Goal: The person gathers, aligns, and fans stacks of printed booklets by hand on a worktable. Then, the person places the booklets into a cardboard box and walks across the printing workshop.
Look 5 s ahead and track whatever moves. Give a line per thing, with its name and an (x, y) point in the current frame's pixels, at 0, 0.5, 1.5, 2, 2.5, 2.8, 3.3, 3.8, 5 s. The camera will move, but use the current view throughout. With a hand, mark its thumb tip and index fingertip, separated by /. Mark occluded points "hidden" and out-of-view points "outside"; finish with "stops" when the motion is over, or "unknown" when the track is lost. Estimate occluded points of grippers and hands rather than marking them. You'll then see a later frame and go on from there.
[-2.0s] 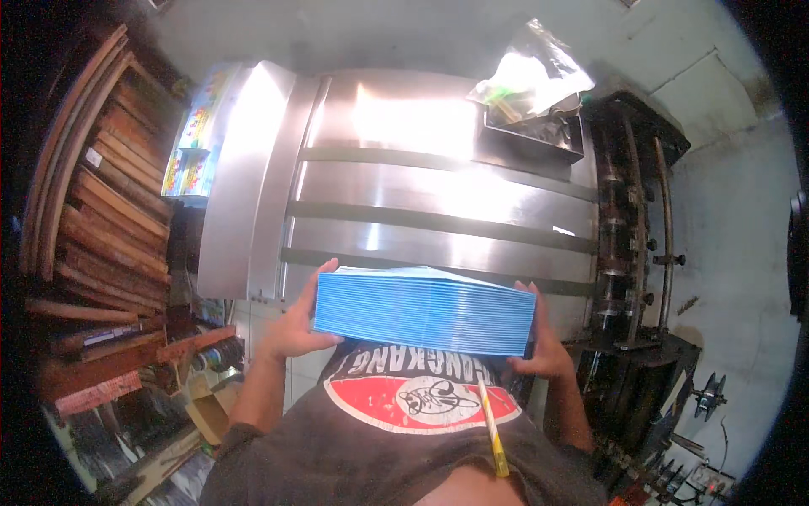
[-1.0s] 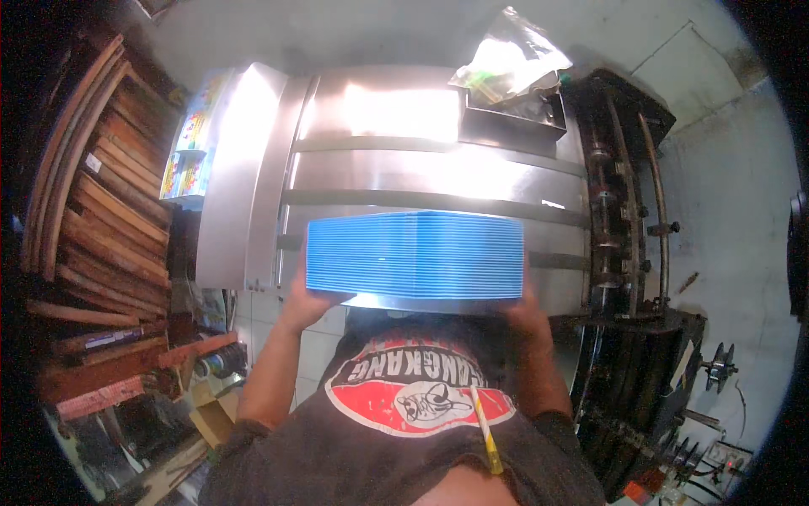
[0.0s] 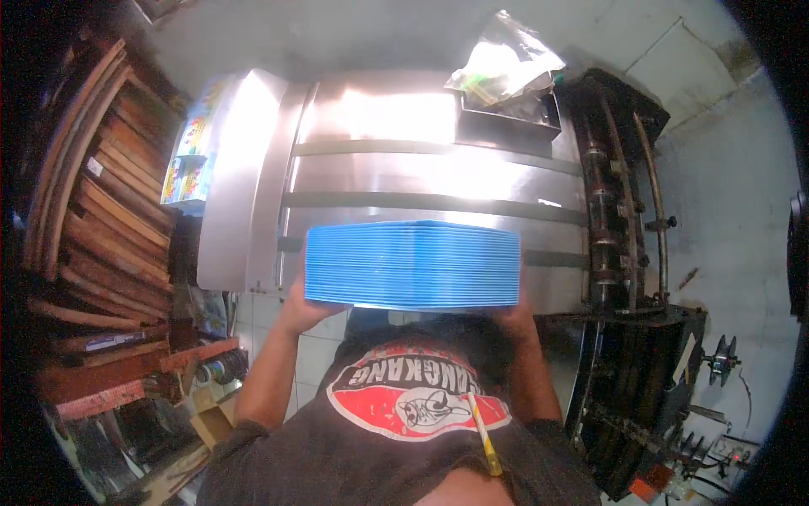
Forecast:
thick stack of blue booklets: (413, 264) (413, 249) (410, 252) (423, 265) (420, 269) (421, 253) (412, 232) (409, 275) (414, 272)
left hand: (351, 308)/(325, 247) (351, 288)/(331, 234) (356, 297)/(330, 231) (359, 292)/(342, 241) (356, 280)/(334, 233) (365, 271)/(336, 229) (355, 258)/(331, 217) (352, 296)/(317, 234) (358, 274)/(341, 237)
right hand: (471, 307)/(512, 245) (471, 276)/(467, 257) (483, 256)/(485, 246) (461, 157)/(450, 150) (482, 232)/(491, 225) (526, 237)/(507, 216) (481, 283)/(516, 230) (472, 312)/(500, 267) (481, 294)/(488, 274)

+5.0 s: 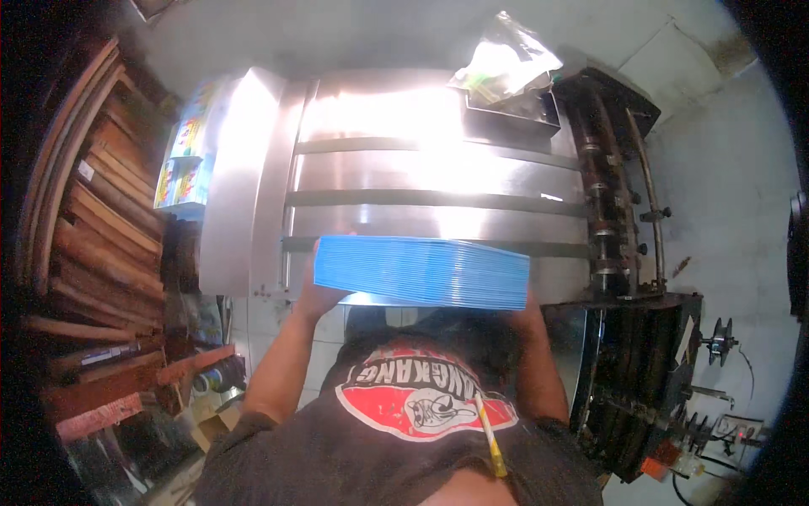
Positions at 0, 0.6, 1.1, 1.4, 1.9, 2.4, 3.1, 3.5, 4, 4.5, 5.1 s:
thick stack of blue booklets: (421, 271) (412, 277) (407, 286) (403, 285) (405, 302) (385, 291) (410, 294) (421, 291) stops
single blue printed booklet: hidden hidden hidden hidden hidden hidden hidden hidden hidden (422, 294) (525, 218)
left hand: (364, 275)/(346, 238) (378, 262)/(369, 250) (388, 278)/(360, 270) (389, 285)/(361, 278) (367, 304)/(350, 269) (319, 305)/(302, 231) (359, 306)/(365, 268) (363, 314)/(367, 242) (369, 316)/(364, 226) (368, 317)/(363, 227) (370, 310)/(369, 246)
right hand: (487, 291)/(494, 270) (380, 240)/(409, 225) (424, 253)/(438, 251) (449, 256)/(457, 262) (460, 340)/(471, 286) (454, 321)/(458, 285) (470, 331)/(479, 280) (459, 341)/(467, 294) (456, 340)/(469, 303) (473, 315)/(480, 311) (564, 216)/(574, 198)

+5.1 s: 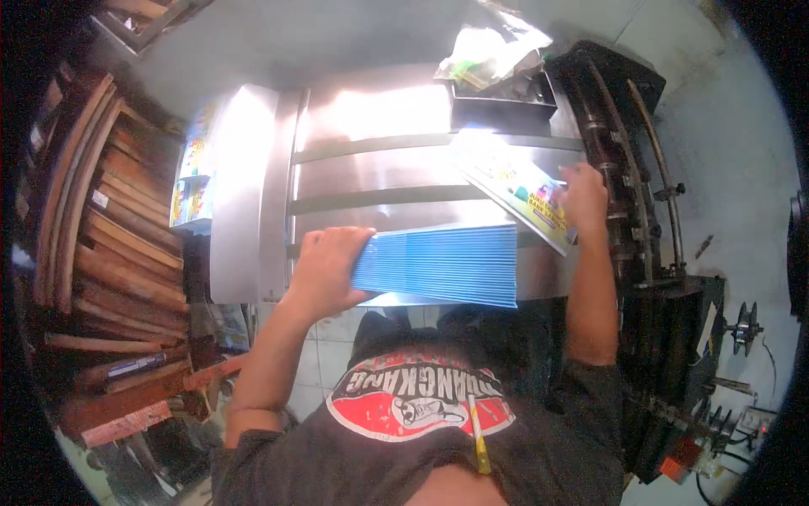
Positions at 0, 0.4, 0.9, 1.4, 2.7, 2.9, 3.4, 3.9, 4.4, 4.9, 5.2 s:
thick stack of blue booklets: (423, 263) (424, 262) (421, 255) (426, 246) (310, 337) (316, 311) (350, 258) (358, 251) stops
left hand: (378, 289)/(370, 230) (358, 283)/(357, 237) (348, 293)/(309, 227) (353, 272)/(333, 229) (345, 344)/(362, 328) (334, 293)/(340, 273) (295, 278)/(298, 272) (321, 257)/(321, 252) (316, 260)/(320, 249) (326, 250)/(324, 247) (325, 249)/(325, 247)
right hand: (553, 184)/(561, 165) (498, 288)/(493, 233) (489, 286)/(503, 254) (481, 278)/(503, 244) (325, 358)/(349, 346) (331, 320)/(348, 317) (363, 265)/(370, 263) (368, 255)/(373, 254) (372, 256)/(380, 259) (385, 256)/(386, 258) (392, 255)/(390, 259)

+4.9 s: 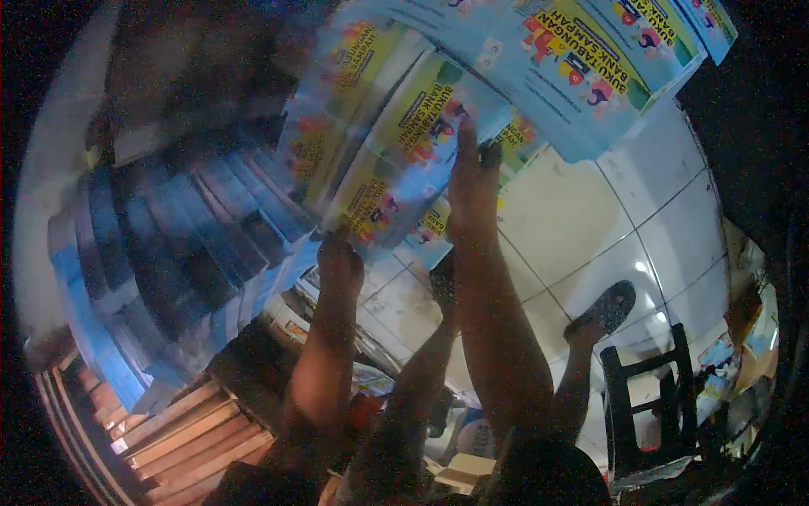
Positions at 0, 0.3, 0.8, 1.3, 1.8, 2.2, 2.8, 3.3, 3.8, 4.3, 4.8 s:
thick stack of blue booklets: (407, 152) (401, 155) (383, 141) (383, 170) stops
left hand: (342, 224)/(340, 219) (338, 226)/(341, 219) (332, 199)/(345, 186) (323, 278)/(322, 261) outside/(565, 501) unknown
right hand: (451, 128)/(459, 131) (465, 113)/(469, 126) (458, 97)/(464, 100) (420, 210)/(444, 181) (585, 418)/(586, 408) (631, 457)/(639, 442) unknown

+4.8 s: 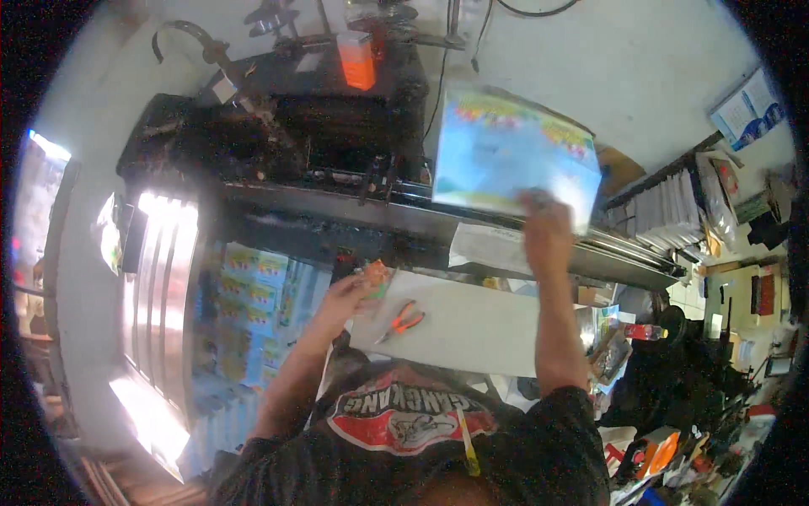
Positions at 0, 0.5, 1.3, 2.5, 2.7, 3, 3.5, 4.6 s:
single blue printed booklet: (516, 158) (488, 222) stops
open cardboard box: outside outside outside outside outside outside outside (326, 480)
left hand: (368, 282)/(371, 277) (351, 312)/(363, 303) unknown
right hand: (529, 217)/(526, 199) (476, 324)/(479, 310) (382, 488)/(385, 487) outside outside/(376, 504) (432, 504)/(419, 491) (434, 482)/(423, 476) (348, 453)/(339, 441)

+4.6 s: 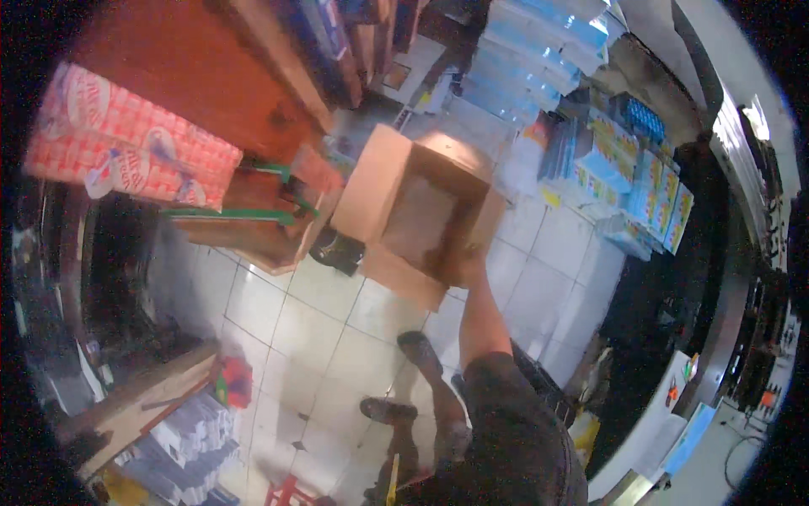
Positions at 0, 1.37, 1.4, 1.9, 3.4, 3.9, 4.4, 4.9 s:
open cardboard box: (423, 215) hidden hidden hidden (400, 242) stops
few blue printed booklet covers: (83, 171) (83, 171) (83, 171) (97, 165) (54, 315) outside outside outside
left hand: (331, 470)/(335, 469) (206, 421)/(207, 416) (204, 416)/(205, 411) (168, 357)/(168, 355) (87, 335)/(88, 316) (317, 503)/(335, 487) outside/(452, 495) (528, 483)/(532, 472)
right hand: (453, 255)/(465, 241) (131, 219)/(135, 208) (122, 204)/(127, 191) (119, 159)/(121, 154) (86, 342)/(92, 305) outside outside outside

